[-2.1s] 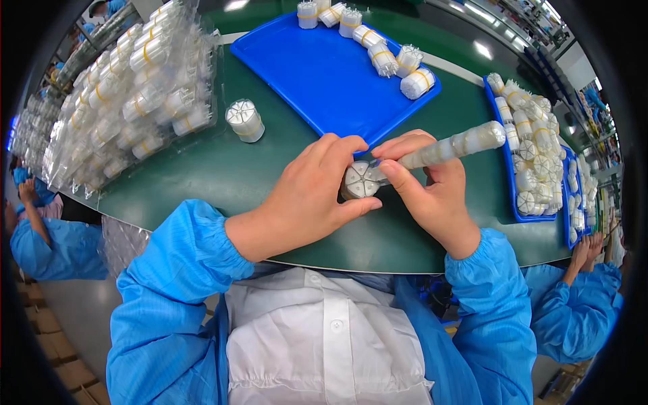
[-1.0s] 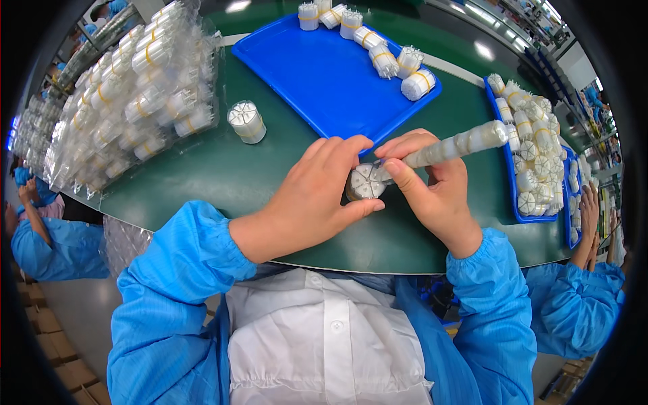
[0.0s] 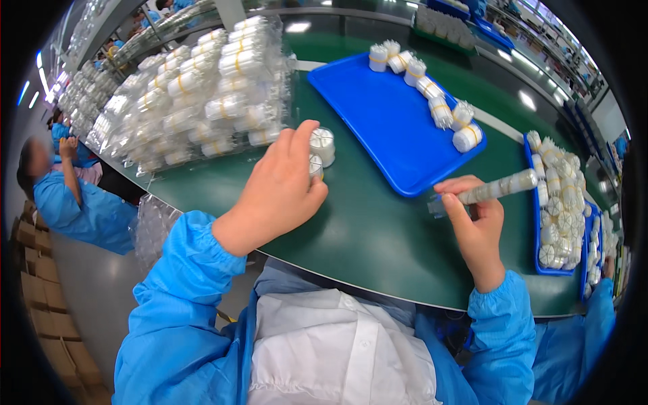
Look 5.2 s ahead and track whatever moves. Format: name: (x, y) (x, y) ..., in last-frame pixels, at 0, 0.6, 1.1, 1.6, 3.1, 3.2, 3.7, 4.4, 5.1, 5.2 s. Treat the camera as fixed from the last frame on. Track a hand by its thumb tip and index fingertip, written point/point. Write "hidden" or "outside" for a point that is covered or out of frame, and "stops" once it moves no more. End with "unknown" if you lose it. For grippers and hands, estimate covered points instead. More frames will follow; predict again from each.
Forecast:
tape-wrapped blade tool: (486, 191) (491, 196) (491, 195) (478, 205) (473, 208) (475, 208) (486, 213) (482, 208) (400, 199) (400, 195)
white rubber-banded bundle: (314, 167) (242, 116) hidden hidden hidden hidden hidden hidden hidden hidden
white rubber-banded bundle: (322, 146) (255, 77) (158, 61) hidden hidden hidden hidden hidden hidden hidden
white rubber-banded bundle: (391, 50) (391, 50) (391, 50) (391, 50) (329, 173) (327, 177) (397, 231) (398, 232) (366, 225) (364, 224)
left hand: (322, 174)/(317, 124) (234, 73)/(230, 59) (157, 65)/(149, 58) (214, 23)/(215, 28) (339, 193)/(343, 153) (337, 200)/(337, 159) (396, 251)/(408, 199) (396, 247)/(408, 199) (371, 238)/(379, 207) (371, 236)/(377, 207)
right hand: (444, 196)/(447, 191) (454, 198)/(459, 195) (455, 196)/(461, 193) (434, 205)/(442, 197) (433, 202)/(441, 198) (433, 203)/(441, 199) (427, 221)/(435, 215) (422, 216)/(429, 210) (395, 225)/(409, 217) (394, 224)/(410, 218)

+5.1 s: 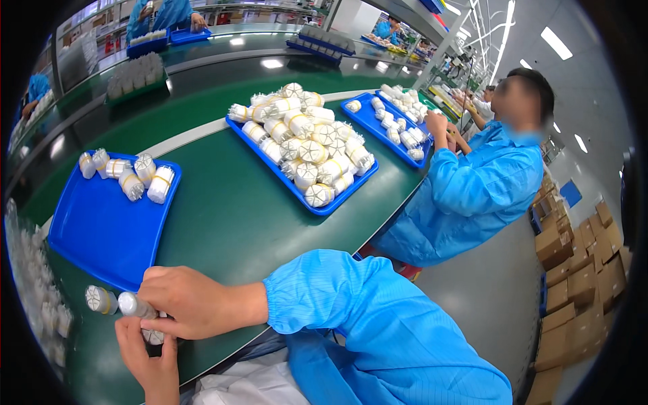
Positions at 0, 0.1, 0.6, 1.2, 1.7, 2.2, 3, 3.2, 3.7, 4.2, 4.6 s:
tape-wrapped blade tool: (136, 307) (132, 306) (180, 235) (178, 268) (174, 259) (172, 255) (177, 246) (176, 240) (178, 247) (178, 259) (181, 264)
white rubber-banded bundle: (154, 332) (152, 332) (162, 323) (166, 321) (167, 321) (168, 320) (91, 339) stops
white rubber-banded bundle: (101, 300) (101, 300) (101, 300) (101, 300) (101, 300) (101, 300) (101, 300) (101, 300) (163, 322) stops
left hand: (167, 336)/(143, 316) (166, 335)/(142, 317) (171, 331)/(141, 303) (182, 330)/(137, 297) (180, 333)/(140, 299) (185, 334)/(142, 299) (95, 336)/(68, 315) (105, 305)/(80, 279) (186, 329)/(144, 297) (180, 326)/(147, 300) (178, 327)/(142, 293)
right hand: (152, 327)/(154, 311) (150, 328)/(154, 312) (150, 295)/(151, 286) (158, 307)/(154, 298) (157, 305)/(154, 296) (157, 298)/(155, 292) (156, 283)/(156, 276) (158, 276)/(156, 269) (157, 293)/(157, 286) (157, 298)/(158, 292) (159, 301)/(158, 296)

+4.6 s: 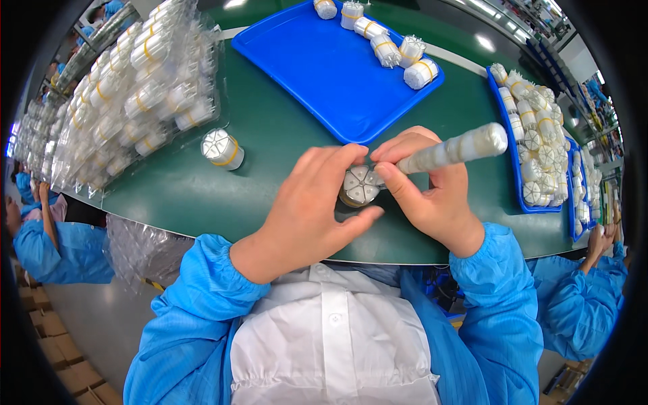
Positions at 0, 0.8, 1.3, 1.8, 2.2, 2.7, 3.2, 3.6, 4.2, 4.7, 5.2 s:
tape-wrapped blade tool: (443, 154) (448, 146) (441, 148) (443, 150) (457, 146) (446, 137) (442, 138) (441, 138) (380, 185) (330, 196) (344, 173)
white rubber-banded bundle: (222, 150) (222, 150) (222, 150) (222, 150) (222, 150) (218, 145) (49, 112) hidden hidden hidden hidden
white rubber-banded bundle: (359, 187) (359, 187) (362, 188) (364, 189) (257, 198) hidden hidden hidden hidden hidden hidden
white rubber-banded bundle: (351, 15) (351, 15) (351, 15) (351, 15) (351, 15) (351, 15) (351, 15) (351, 15) (337, 16) (328, 18) (334, 11)
left hand: (358, 201)/(363, 145) (355, 200)/(359, 139) (358, 203)/(362, 145) (365, 208)/(373, 145) (266, 216)/(249, 150) (227, 150)/(205, 124) (57, 104)/(49, 107) (68, 109)/(70, 114) (348, 12)/outside (330, 25)/(327, 18) (327, 11)/outside
right hand: (380, 166)/(384, 161) (385, 161)/(388, 157) (383, 165)/(385, 159) (384, 164)/(385, 160) (396, 158)/(399, 155) (399, 150)/(404, 146) (400, 148)/(407, 144) (400, 151)/(406, 146) (360, 176)/(370, 167) (348, 191)/(358, 181) (355, 180)/(363, 170)

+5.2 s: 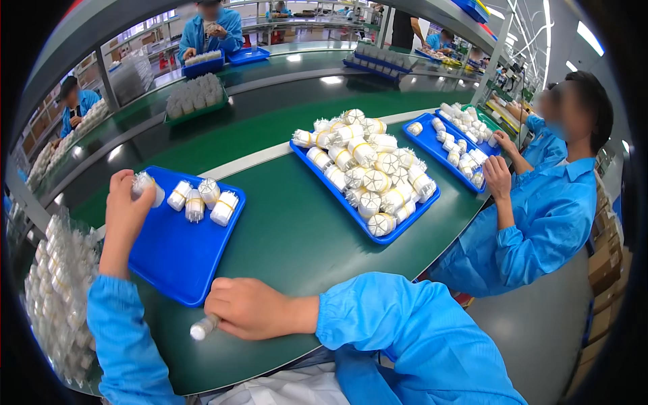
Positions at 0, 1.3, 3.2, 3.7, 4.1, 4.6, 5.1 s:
tape-wrapped blade tool: (206, 325) (241, 311) (214, 280) (207, 283) (210, 286) (212, 279) (214, 276)
white rubber-banded bundle: (148, 180) (148, 180) (217, 322) (213, 323) (214, 326) stops
white rubber-banded bundle: (148, 189) (144, 323) (146, 310) stops
left hand: (141, 195)/(131, 184) (154, 323)/(131, 313) (218, 344)/(185, 323) (216, 339)/(182, 320) (215, 344)/(176, 313) stops
right hand: (218, 324)/(215, 317) (220, 327)/(214, 321) (194, 312)/(196, 302) (191, 320)/(193, 309) (193, 320)/(194, 309) (195, 313)/(195, 304) (195, 313)/(197, 304)

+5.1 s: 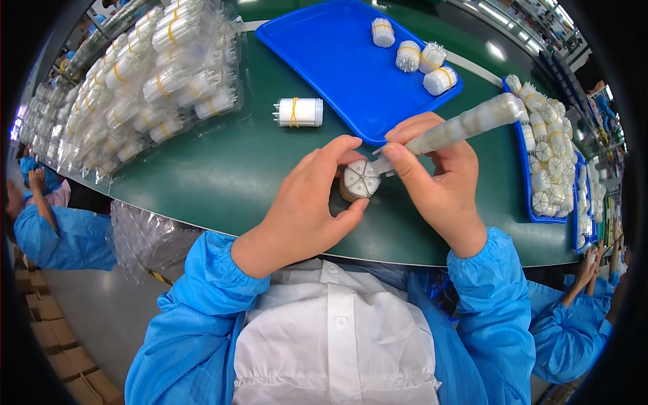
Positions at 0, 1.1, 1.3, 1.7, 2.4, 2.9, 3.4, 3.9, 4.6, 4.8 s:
tape-wrapped blade tool: (452, 131) (464, 126) (453, 133) (445, 132) (465, 128) (443, 130) (450, 126) (453, 129) (438, 137) (452, 128)
white rubber-banded bundle: (359, 180) (286, 148) (241, 129) (233, 136) stops
white rubber-banded bundle: (300, 111) (300, 111) (300, 111) (309, 113) (352, 173) (356, 178) (360, 178) stops
left hand: (359, 203)/(356, 138) (295, 166)/(286, 112) (245, 143)/(238, 101) (292, 122)/(302, 95) (352, 193)/(355, 148) (361, 202)/(361, 142) (360, 199)/(361, 142) (359, 195)/(358, 134) (354, 192)/(355, 132) (359, 196)/(360, 133)
right hand: (385, 151)/(395, 143) (402, 139)/(409, 138) (390, 144)/(400, 143) (388, 144)/(397, 143) (399, 138)/(407, 135) (380, 153)/(389, 146) (388, 148)/(394, 142) (390, 147)/(399, 141) (379, 157)/(388, 150) (388, 148)/(396, 139)

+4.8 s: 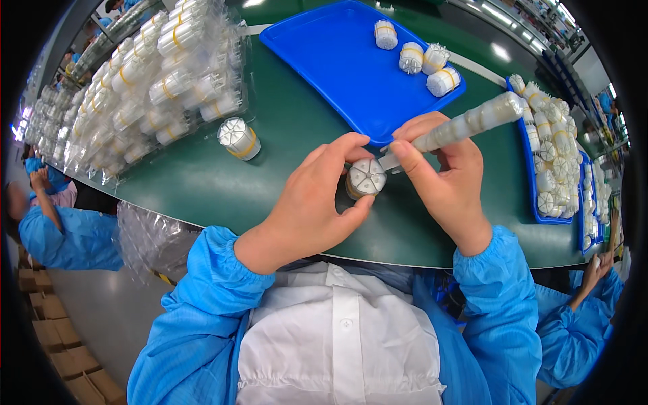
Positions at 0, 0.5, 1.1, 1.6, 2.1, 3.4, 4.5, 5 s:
tape-wrapped blade tool: (456, 129) (460, 127) (464, 130) (441, 144) (436, 146) (426, 155) (369, 178) (337, 201)
white rubber-banded bundle: (239, 139) (239, 139) (239, 139) (239, 139) (183, 116) hidden hidden hidden
white rubber-banded bundle: (366, 179) (365, 179) (349, 184) (268, 168) (192, 155) hidden hidden hidden
left hand: (364, 197)/(364, 135) (362, 200)/(364, 134) (353, 201)/(348, 138) (250, 152)/(220, 112) (196, 121)/(171, 95) (124, 100)/(113, 68) (337, 56)/(350, 27) (405, 42)/(384, 43)
right hand: (392, 150)/(400, 141) (394, 148)/(401, 142) (403, 145)/(408, 142) (392, 157)/(400, 151) (391, 159)/(399, 155) (381, 167)/(390, 160) (355, 187)/(363, 178) (351, 204)/(357, 190)

